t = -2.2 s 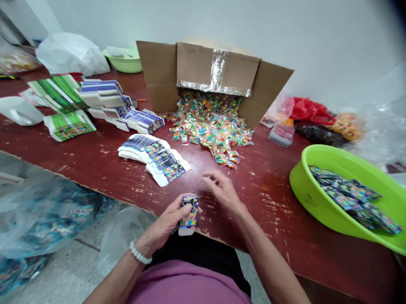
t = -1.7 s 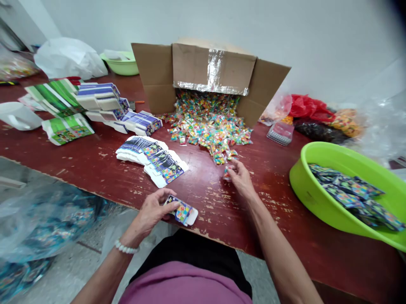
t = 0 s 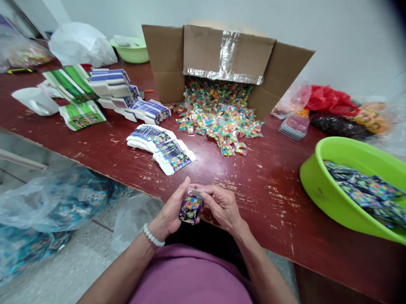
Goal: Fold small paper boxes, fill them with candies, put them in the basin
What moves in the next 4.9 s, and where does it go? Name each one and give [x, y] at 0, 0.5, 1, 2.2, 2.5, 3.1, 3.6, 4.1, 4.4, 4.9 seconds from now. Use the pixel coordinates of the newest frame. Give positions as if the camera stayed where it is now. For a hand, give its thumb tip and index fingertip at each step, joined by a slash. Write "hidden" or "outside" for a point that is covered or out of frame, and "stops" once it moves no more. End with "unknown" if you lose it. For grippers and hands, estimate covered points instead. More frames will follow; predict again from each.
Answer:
small printed paper box: hidden hidden [175, 160] [180, 191] [187, 202] [192, 197] [190, 206] stops
left hand: [192, 180]/[204, 189] [192, 179]/[203, 190] [193, 186]/[198, 194] [170, 182]/[178, 180] [195, 213]/[204, 211] [195, 197]/[187, 183] [192, 195]/[190, 191] [184, 186]/[197, 203] [185, 186]/[197, 206] [189, 188]/[198, 187]
right hand: [202, 194]/[197, 195] [197, 197]/[193, 198] [194, 197]/[190, 197] [196, 174]/[199, 174] [197, 183]/[195, 179] [196, 188]/[204, 174] [197, 191]/[198, 184] [194, 190]/[193, 192] [194, 187]/[193, 191] [194, 191]/[192, 193]

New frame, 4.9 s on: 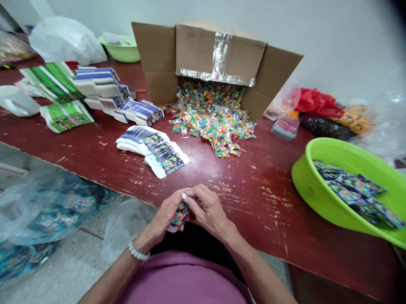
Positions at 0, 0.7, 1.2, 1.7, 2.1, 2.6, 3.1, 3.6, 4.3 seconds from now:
small printed paper box: [180, 214] [179, 210] [186, 199] [182, 195] [185, 203] [192, 210] hidden hidden hidden
small candy packet: hidden hidden hidden [220, 151] [223, 151] [212, 193] [205, 200] [204, 203] [153, 196]
left hand: [182, 193]/[192, 191] [181, 187]/[191, 187] [190, 191]/[191, 183] [184, 186]/[181, 176] [181, 205]/[180, 192] [187, 207]/[181, 207] [199, 230]/[200, 207] [154, 248]/[167, 243] [160, 219]/[160, 218]
right hand: [188, 196]/[185, 198] [188, 199]/[184, 200] [214, 159]/[212, 157] [214, 157]/[216, 153] [220, 155]/[220, 156] [217, 189]/[215, 191] [209, 196]/[209, 195] [210, 201]/[213, 198] [158, 185]/[162, 188]

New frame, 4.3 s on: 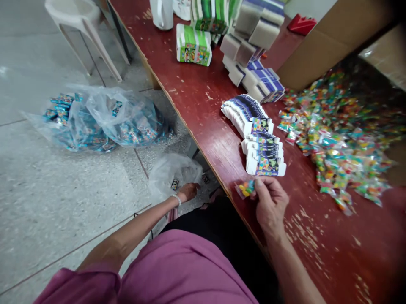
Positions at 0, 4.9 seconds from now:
left hand: [201, 192]/[200, 190] [183, 188]/[179, 184]

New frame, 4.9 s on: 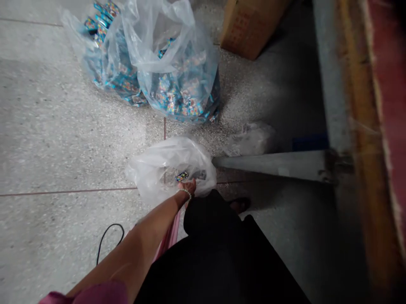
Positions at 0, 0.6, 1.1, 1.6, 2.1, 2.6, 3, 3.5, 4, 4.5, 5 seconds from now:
left hand: [198, 193]/[196, 185] [195, 203]/[199, 198] [193, 210]/[199, 193] outside unknown

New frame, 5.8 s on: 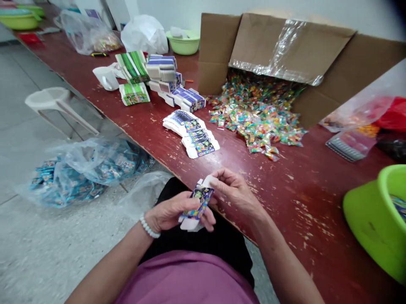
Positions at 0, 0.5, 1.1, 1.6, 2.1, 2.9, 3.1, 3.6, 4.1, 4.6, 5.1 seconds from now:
small printed paper box: [198, 203] [195, 200] [203, 200] [204, 206] [203, 214] [207, 212] [208, 194] [200, 194] [213, 202] [211, 204] [207, 206]
small candy packet: hidden hidden hidden hidden hidden hidden hidden [260, 160] [225, 196] [219, 194] hidden
left hand: [198, 200]/[212, 205] [208, 203]/[208, 205] [203, 198]/[199, 183] [207, 192]/[207, 184] [204, 183]/[212, 181] [215, 191]/[216, 183] [219, 185]/[216, 179] [208, 187]/[203, 177] [215, 208]/[212, 190] [222, 211]/[224, 199] [213, 187]/[219, 194]
right hand: [212, 181]/[211, 182] [205, 191]/[203, 190] [210, 186]/[209, 185] [212, 191]/[211, 193] [208, 198]/[209, 196] [214, 196]/[212, 200] [252, 162]/[248, 164] [258, 166]/[264, 166] [231, 198]/[228, 197] [226, 199]/[219, 200] [225, 198]/[224, 186]

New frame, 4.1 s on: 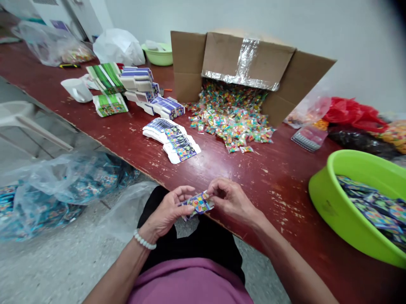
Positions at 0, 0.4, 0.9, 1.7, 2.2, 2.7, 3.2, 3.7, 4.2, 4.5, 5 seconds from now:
small printed paper box: [197, 204] [196, 206] [192, 209] [191, 214] [183, 211] [131, 212] hidden hidden hidden hidden hidden
small printed paper box: hidden hidden hidden hidden [185, 153] [185, 153] [183, 165] [185, 225] [186, 208] [193, 204] [205, 213]
left hand: [196, 209]/[194, 193] [204, 211]/[206, 200] [194, 189]/[202, 195] [190, 188]/[206, 194] [184, 189]/[190, 193] [123, 191]/[125, 188] [158, 183]/[153, 168] [199, 236]/[200, 233] [189, 212]/[184, 199] [196, 208]/[185, 186] [207, 197]/[200, 184]
right hand: [213, 198]/[209, 197] [207, 199]/[200, 200] [205, 198]/[204, 187] [194, 200]/[195, 200] [182, 214]/[179, 198] [195, 152]/[201, 147] [196, 160]/[199, 163] [190, 211]/[189, 194] [190, 198]/[190, 181] [199, 195]/[200, 185] [212, 195]/[211, 191]

